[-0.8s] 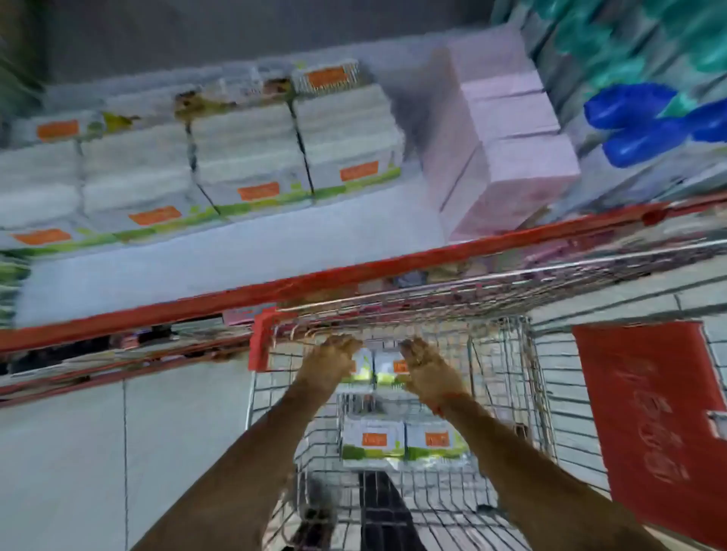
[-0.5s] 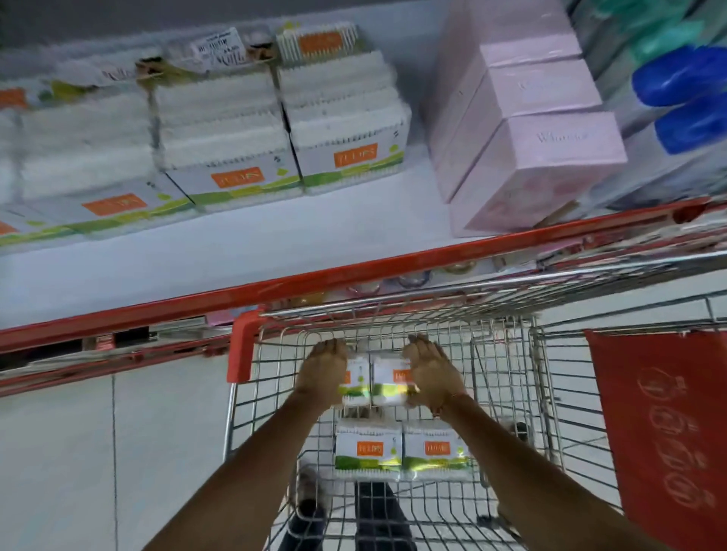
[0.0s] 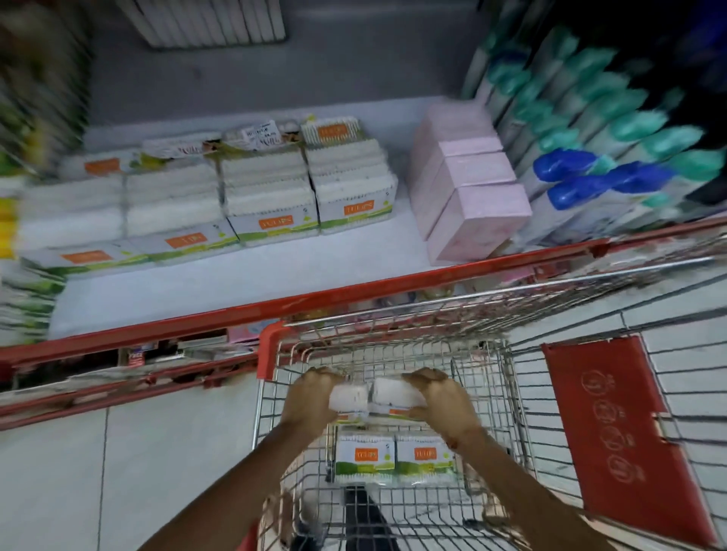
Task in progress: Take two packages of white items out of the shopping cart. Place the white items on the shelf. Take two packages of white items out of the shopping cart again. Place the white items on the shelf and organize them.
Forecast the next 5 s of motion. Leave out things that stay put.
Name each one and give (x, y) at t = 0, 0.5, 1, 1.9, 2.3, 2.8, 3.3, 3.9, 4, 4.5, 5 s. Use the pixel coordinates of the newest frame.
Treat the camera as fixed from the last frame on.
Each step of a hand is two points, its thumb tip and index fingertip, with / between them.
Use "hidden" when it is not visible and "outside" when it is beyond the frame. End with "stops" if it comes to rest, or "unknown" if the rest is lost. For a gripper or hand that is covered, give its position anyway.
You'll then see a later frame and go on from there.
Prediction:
white cotton swab pack with orange and green label: (346, 402) (261, 341) (84, 274) (101, 292) (71, 301) stops
white cotton swab pack with orange and green label: (396, 400) (367, 339) (172, 251) (190, 282) (177, 286) stops
white cotton swab pack with orange and green label: (365, 456) (365, 456) (365, 456) (365, 456) (365, 456) (365, 456) (374, 462) (351, 434) (343, 414) (287, 277) (302, 261)
white cotton swab pack with orange and green label: (425, 456) (425, 456) (425, 456) (425, 456) (425, 456) (425, 456) (416, 462) (412, 437) (408, 414) (377, 262) (368, 253)
left hand: (339, 412)/(347, 379) (243, 372)/(252, 304) (50, 308)/(44, 240) (87, 318)/(78, 257) (277, 353)/(282, 343) (374, 424)/(373, 407) (364, 474)/(366, 429) (335, 451)/(349, 410) (325, 435)/(340, 389) (281, 306)/(274, 238) (294, 284)/(293, 225)
right hand: (401, 410)/(401, 369) (364, 373)/(368, 304) (155, 272)/(155, 207) (166, 296)/(158, 246) (321, 355)/(319, 351) (416, 443)/(414, 416) (421, 459)/(419, 425) (416, 456)/(411, 407) (406, 436)/(410, 387) (376, 291)/(380, 224) (378, 271)/(364, 220)

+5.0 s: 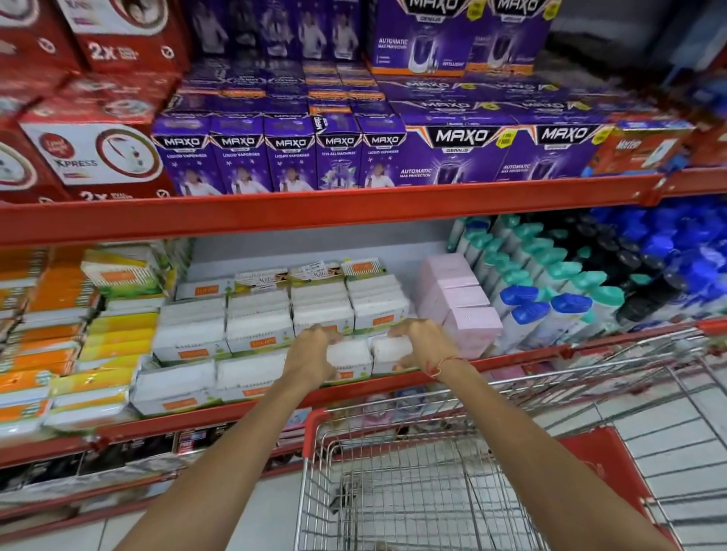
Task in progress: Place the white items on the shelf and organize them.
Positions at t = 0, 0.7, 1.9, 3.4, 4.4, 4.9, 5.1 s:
white cotton swab pack with orange and green label: (175, 387) (179, 383) (190, 365) (185, 360) stops
white cotton swab pack with orange and green label: (250, 376) (259, 374) (270, 352) (259, 355) stops
white cotton swab pack with orange and green label: (346, 359) (336, 364) (336, 364) (329, 339) (335, 339) stops
white cotton swab pack with orange and green label: (393, 353) (397, 356) (397, 356) (390, 329) (380, 327) stops
left hand: (341, 376)/(341, 333) (174, 388)/(190, 405) (184, 363)/(188, 370) (327, 333)/(329, 346) (227, 384)/(203, 296) (221, 396)/(206, 321) (221, 391)/(205, 309)
right hand: (400, 366)/(389, 330) (257, 390)/(253, 398) (268, 345)/(274, 348) (384, 320)/(386, 333) (249, 382)/(243, 296) (243, 374)/(245, 295) (243, 374)/(244, 295)

